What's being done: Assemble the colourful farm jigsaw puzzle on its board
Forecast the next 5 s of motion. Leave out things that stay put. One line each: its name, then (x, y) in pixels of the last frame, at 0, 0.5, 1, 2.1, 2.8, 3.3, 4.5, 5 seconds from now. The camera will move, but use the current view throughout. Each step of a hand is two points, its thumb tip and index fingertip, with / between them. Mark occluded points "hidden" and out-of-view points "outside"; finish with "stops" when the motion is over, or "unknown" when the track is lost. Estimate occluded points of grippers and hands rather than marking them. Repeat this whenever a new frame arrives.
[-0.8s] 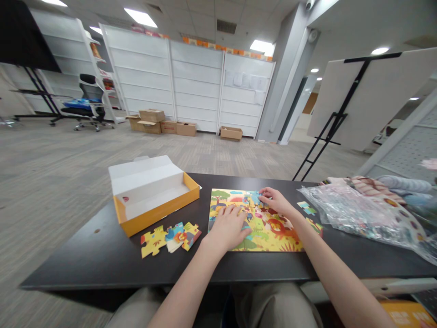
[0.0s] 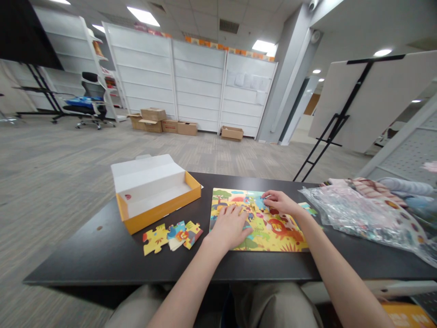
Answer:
blue patterned jigsaw piece: (260, 202) (258, 205) (274, 203) (256, 207) (275, 201) (273, 198) (267, 207) (267, 206)
right hand: (263, 203)/(263, 200) (263, 207)/(261, 201) (272, 208)/(269, 203) (254, 212)/(250, 208) (272, 206)/(270, 200) (271, 201)/(270, 196) (267, 212)/(263, 208) (304, 200)/(302, 201)

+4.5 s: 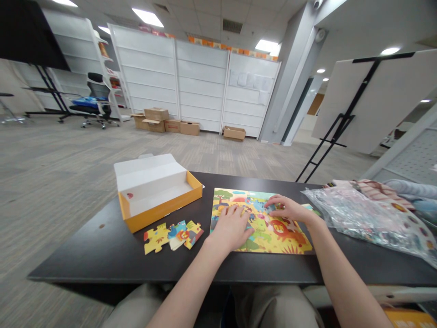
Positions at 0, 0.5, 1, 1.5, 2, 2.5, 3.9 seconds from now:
light blue and green jigsaw piece: (308, 207) (308, 207) (306, 210) (285, 197) (281, 197) (263, 191) (260, 191)
right hand: (269, 214)/(265, 209) (307, 201)/(304, 203) (304, 209)/(305, 203) (285, 192)/(286, 191) (281, 193)/(283, 190) (262, 188)/(264, 184) (261, 191)/(261, 185)

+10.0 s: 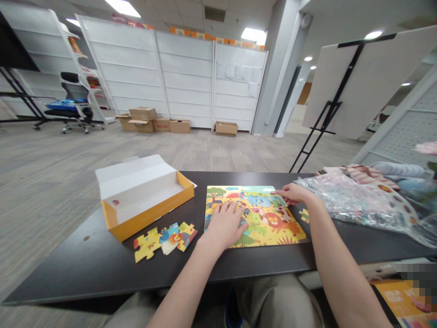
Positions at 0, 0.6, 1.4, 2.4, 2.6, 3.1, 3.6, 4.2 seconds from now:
light blue and green jigsaw piece: (279, 199) (280, 199) (284, 192) (293, 198) stops
blue elephant jigsaw piece with cream edge: (169, 237) (169, 237) (169, 237) (169, 237) (172, 228) (206, 198) (251, 180) (249, 191)
left hand: (247, 223)/(244, 212) (247, 224)/(244, 212) (245, 220)/(243, 208) (171, 238)/(176, 216) (175, 223)/(178, 211) (205, 198)/(202, 192) (243, 203)/(241, 200) (243, 225)/(240, 217)
right hand: (273, 193)/(282, 198) (272, 196)/(283, 198) (282, 185)/(282, 186) (281, 186)/(283, 186) (278, 186)/(280, 186) (263, 182)/(263, 182) (253, 182)/(253, 178) (250, 187)/(249, 183)

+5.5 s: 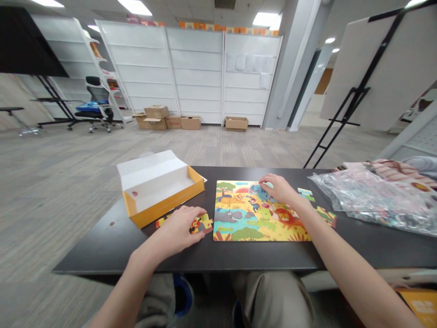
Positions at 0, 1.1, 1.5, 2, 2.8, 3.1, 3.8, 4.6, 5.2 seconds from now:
yellow and orange lion jigsaw piece: (203, 223) (272, 188) (265, 201) (264, 205) (277, 191) (291, 201) (287, 196) stops
left hand: (204, 231)/(207, 216) (262, 222)/(259, 207) (260, 231)/(253, 213) (261, 232)/(253, 212) (260, 231)/(245, 205) (260, 230)/(245, 205) (261, 230)/(246, 206) (235, 219)/(230, 204) (193, 220)/(195, 204)
right hand: (261, 184)/(258, 186) (274, 191)/(268, 184) (271, 204)/(265, 198) (269, 209)/(264, 203) (279, 192)/(279, 190) (296, 205)/(294, 202) (295, 209)/(293, 202) (287, 206)/(294, 201) (279, 196)/(287, 195)

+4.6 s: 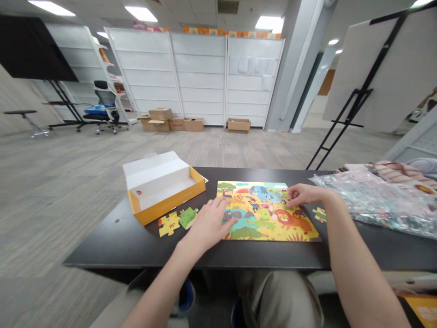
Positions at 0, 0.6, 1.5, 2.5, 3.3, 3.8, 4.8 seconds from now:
green jigsaw piece with cream edge: (188, 217) (192, 214) (227, 199) (283, 185) stops
yellow jigsaw piece with red patch: (169, 224) (169, 224) (169, 224) (169, 224) (169, 224) (172, 223) (179, 222)
left hand: (235, 218)/(230, 204) (194, 219)/(196, 204) (222, 197)/(218, 186) (239, 204)/(242, 200) (224, 209)/(227, 206) (176, 227)/(176, 215) (180, 232)/(184, 215)
right hand: (287, 207)/(294, 202) (279, 197)/(287, 196) (268, 187)/(273, 189) (283, 180)/(280, 179) (276, 185)/(279, 185) stops

